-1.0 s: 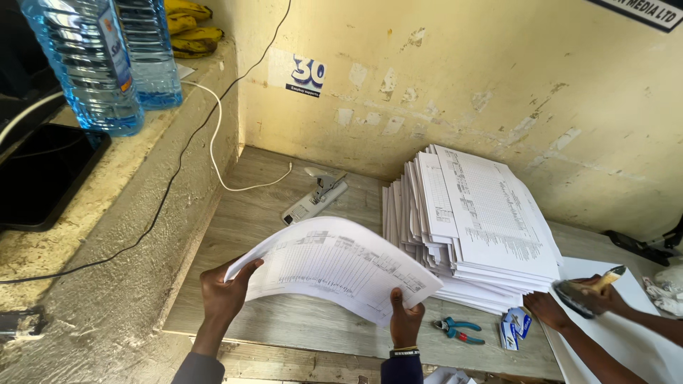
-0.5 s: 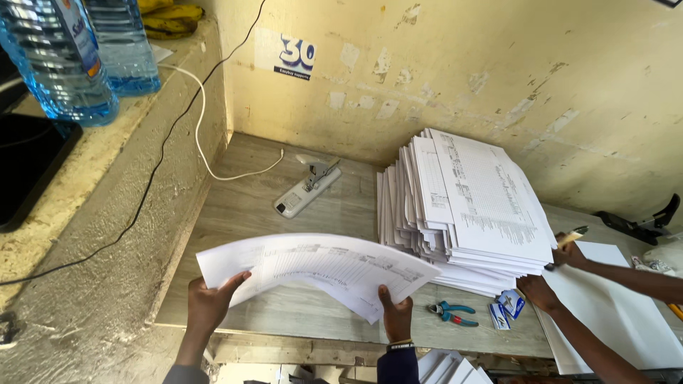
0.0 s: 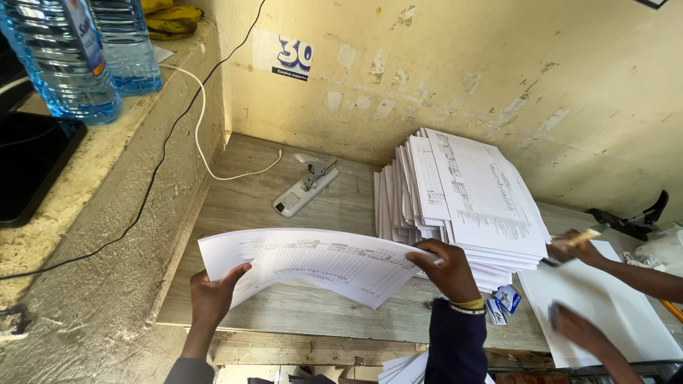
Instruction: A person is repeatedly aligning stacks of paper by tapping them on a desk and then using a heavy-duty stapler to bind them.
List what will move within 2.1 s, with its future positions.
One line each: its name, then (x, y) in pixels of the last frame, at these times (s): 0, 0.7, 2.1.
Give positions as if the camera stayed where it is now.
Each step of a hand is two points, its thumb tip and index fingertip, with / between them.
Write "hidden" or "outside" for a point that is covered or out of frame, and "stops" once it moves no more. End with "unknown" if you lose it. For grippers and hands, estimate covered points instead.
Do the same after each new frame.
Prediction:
sheaf of printed paper sheets: (318, 261) (297, 251) (341, 236)
left hand: (250, 272)/(243, 271) (236, 281)/(187, 270) (308, 210)/(297, 214)
right hand: (408, 261)/(412, 259) (341, 239)/(341, 238) (377, 272)/(371, 275)

